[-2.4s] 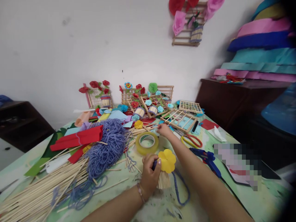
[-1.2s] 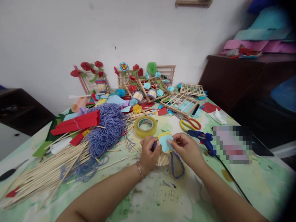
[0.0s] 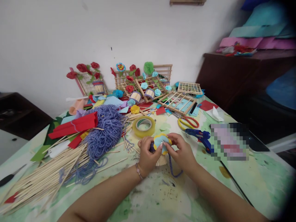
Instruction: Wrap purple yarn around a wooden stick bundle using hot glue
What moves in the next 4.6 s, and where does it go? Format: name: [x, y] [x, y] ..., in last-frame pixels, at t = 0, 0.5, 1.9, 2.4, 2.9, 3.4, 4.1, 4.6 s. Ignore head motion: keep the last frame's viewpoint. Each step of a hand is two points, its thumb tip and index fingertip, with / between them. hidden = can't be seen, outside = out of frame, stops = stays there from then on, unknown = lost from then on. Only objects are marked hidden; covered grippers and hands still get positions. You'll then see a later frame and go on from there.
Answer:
right hand: [165, 143]/[166, 137] [165, 143]/[167, 135] [148, 108]/[148, 106] [147, 109]/[147, 107] [149, 106]/[149, 104] [145, 104]/[147, 102] [157, 102]/[157, 102] [154, 96]/[155, 94]

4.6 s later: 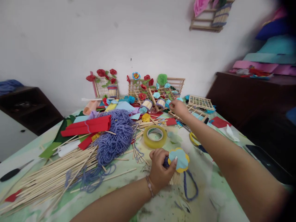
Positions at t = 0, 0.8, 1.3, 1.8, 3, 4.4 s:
yellow paper flower cutout: [179, 160] [180, 163] [179, 163] [180, 165] [185, 161] [182, 164]
small bright blue paper flower cutout: [169, 103] [184, 159] [182, 159] [180, 160] [185, 158] [183, 160]
right hand: [168, 106]/[169, 105] [192, 162]/[189, 157] [188, 161]/[186, 157] [186, 163]/[184, 161] [184, 159]/[184, 161] [183, 161]/[178, 159]

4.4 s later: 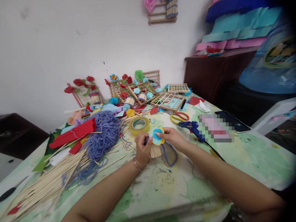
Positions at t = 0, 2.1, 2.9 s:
yellow paper flower cutout: [158, 138] [155, 129] [155, 129]
light blue paper flower cutout: [156, 136] [155, 129] [155, 129]
small bright blue paper flower cutout: [158, 134] [155, 128] [155, 128]
roll of yellowish clear tape: [139, 126] [139, 126] [154, 100]
right hand: [155, 134]/[155, 135] [142, 108]/[144, 108] [156, 97]/[159, 96]

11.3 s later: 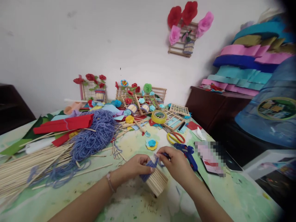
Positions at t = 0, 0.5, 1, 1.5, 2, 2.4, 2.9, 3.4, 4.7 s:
wooden stick bundle wrapped with purple yarn: [154, 178] [150, 164] [151, 157] [155, 161] [152, 160] [152, 160] [151, 161] [153, 162] [146, 155]
left hand: [158, 171]/[150, 170] [152, 154]/[149, 157] [147, 151]/[146, 152] [154, 154]/[153, 158] [148, 150]/[146, 154] [150, 150]/[150, 157] [150, 150]/[148, 159] [153, 153]/[149, 159] [140, 147]/[144, 146]
right hand: [158, 155]/[156, 158] [162, 159]/[160, 157] [154, 164]/[152, 167] [153, 167]/[151, 170] [154, 167]/[152, 170] [153, 169]/[151, 174] [153, 169]/[152, 180] [157, 166]/[156, 176] [157, 166]/[155, 174]

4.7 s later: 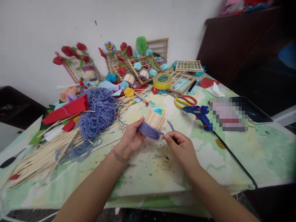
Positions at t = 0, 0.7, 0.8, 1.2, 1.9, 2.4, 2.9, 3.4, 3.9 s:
wooden stick bundle wrapped with purple yarn: [152, 125] [143, 122] [145, 122] [149, 125] [148, 125] [151, 129] [156, 129] [157, 127] [148, 125]
left hand: [143, 119]/[148, 117] [133, 113]/[140, 110] [136, 114]/[142, 112] [142, 116]/[146, 116] [140, 117]/[145, 115] [143, 119]/[149, 119] [152, 121]/[153, 123] [153, 123]/[154, 120] [146, 117]/[146, 119]
right hand: [164, 135]/[164, 141] [172, 135]/[172, 140] [170, 135]/[169, 134] [151, 130]/[152, 133] [156, 137]/[163, 140] [159, 140]/[154, 135] [160, 128]/[162, 113] [159, 128]/[162, 116] [161, 134]/[163, 135]

